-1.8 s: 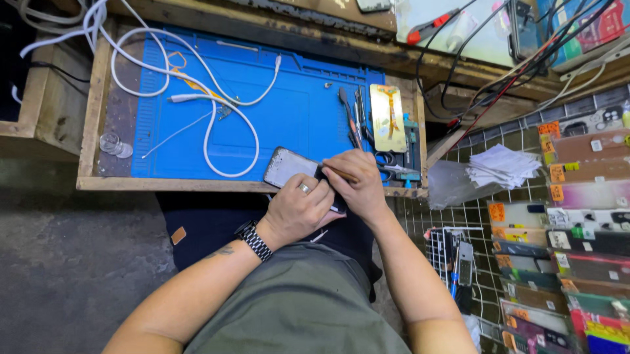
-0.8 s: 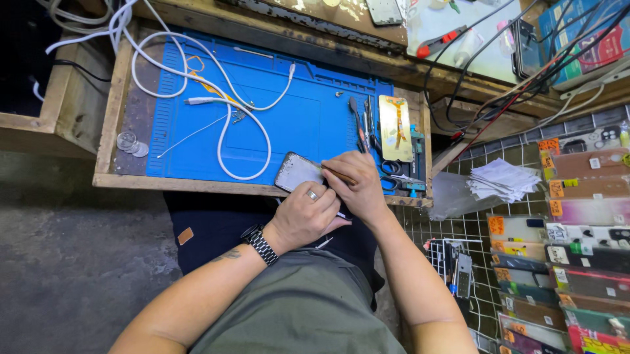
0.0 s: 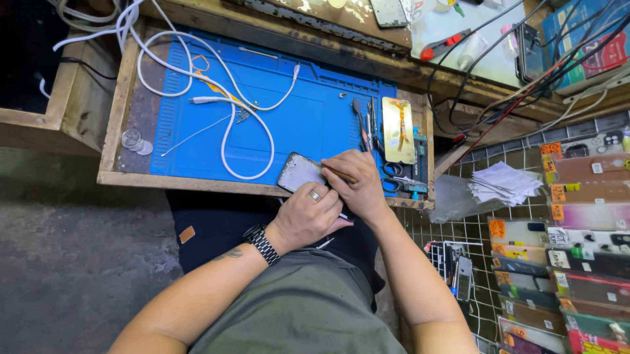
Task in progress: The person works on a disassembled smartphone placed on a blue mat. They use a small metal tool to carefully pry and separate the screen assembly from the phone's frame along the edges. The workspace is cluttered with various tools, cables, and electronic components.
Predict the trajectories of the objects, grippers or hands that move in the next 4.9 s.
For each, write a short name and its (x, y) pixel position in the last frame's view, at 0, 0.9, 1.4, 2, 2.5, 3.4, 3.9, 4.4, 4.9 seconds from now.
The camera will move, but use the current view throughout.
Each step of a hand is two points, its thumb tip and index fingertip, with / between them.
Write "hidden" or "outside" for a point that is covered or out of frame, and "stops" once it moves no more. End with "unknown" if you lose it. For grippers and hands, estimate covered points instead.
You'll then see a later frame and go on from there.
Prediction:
disassembled smartphone: (315, 184) (313, 183) (313, 185) (315, 185) (322, 185) (329, 187) (321, 198) (328, 191) (326, 192)
thin brown-handled metal pry tool: (337, 172) (335, 168) (326, 163) (326, 162) (391, 170) (382, 207) (375, 200) (380, 208) (376, 220)
left hand: (345, 225)/(336, 205) (345, 225)/(336, 207) (345, 226)/(334, 210) (346, 225)/(337, 207) (346, 223)/(346, 192) (342, 211)/(343, 190) (331, 218)/(336, 200) (339, 212)/(333, 178) (335, 214)/(334, 177)
right hand: (324, 171)/(325, 162) (324, 171)/(324, 162) (313, 165)/(314, 155) (311, 164)/(312, 153) (384, 162)/(382, 148) (367, 210)/(373, 190) (368, 203)/(365, 188) (372, 204)/(376, 193) (367, 216)/(370, 205)

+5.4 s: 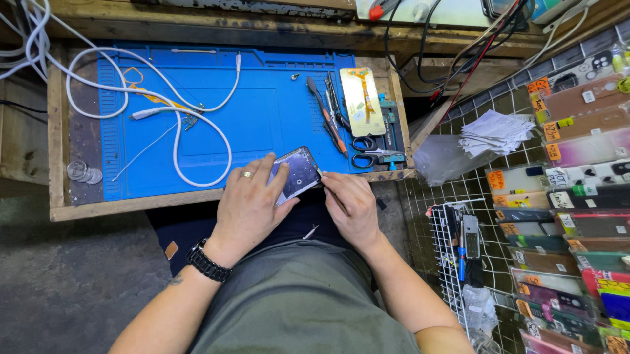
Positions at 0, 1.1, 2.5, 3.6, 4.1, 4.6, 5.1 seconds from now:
thin brown-handled metal pry tool: (334, 194) (327, 184) (325, 175) (325, 156) (332, 158) (330, 155) (329, 153)
right hand: (326, 190)/(325, 179) (319, 179)/(318, 168) (316, 170)/(315, 159) (313, 146)/(312, 130) (320, 148)/(320, 135) stops

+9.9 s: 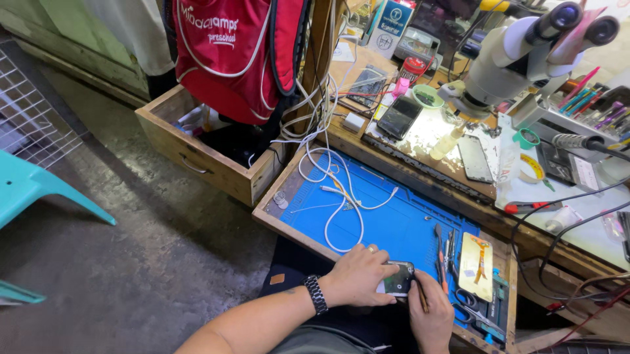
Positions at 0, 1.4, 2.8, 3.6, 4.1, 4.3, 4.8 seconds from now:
thin brown-handled metal pry tool: (421, 294) (421, 296) (422, 296) (460, 309) (421, 282) (444, 302) (440, 312)
right hand: (413, 283)/(417, 273) (415, 284)/(419, 274) (414, 283)/(418, 274) (445, 295)/(444, 275) (411, 267)/(412, 250) (435, 287)/(434, 274) (433, 298)/(434, 285)

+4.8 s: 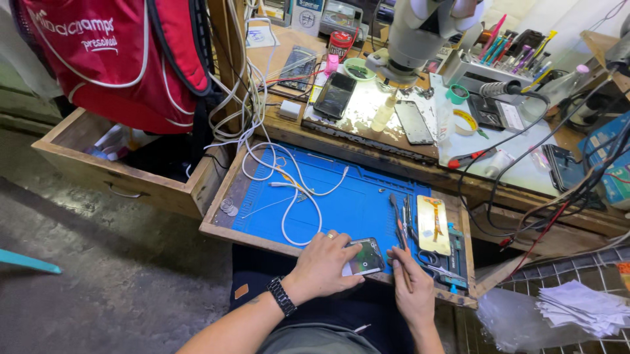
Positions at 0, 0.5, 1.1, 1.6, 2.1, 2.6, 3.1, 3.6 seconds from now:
thin brown-handled metal pry tool: (405, 272) (406, 272) (394, 271) (392, 272) (390, 270) (391, 268) (391, 266) (388, 260)
right hand: (396, 261)/(395, 249) (396, 267)/(398, 258) (386, 262)/(387, 253) (384, 263)/(384, 254) (382, 261)/(382, 253) (381, 259)/(382, 252) (382, 258)/(383, 251) (379, 255)/(379, 248)

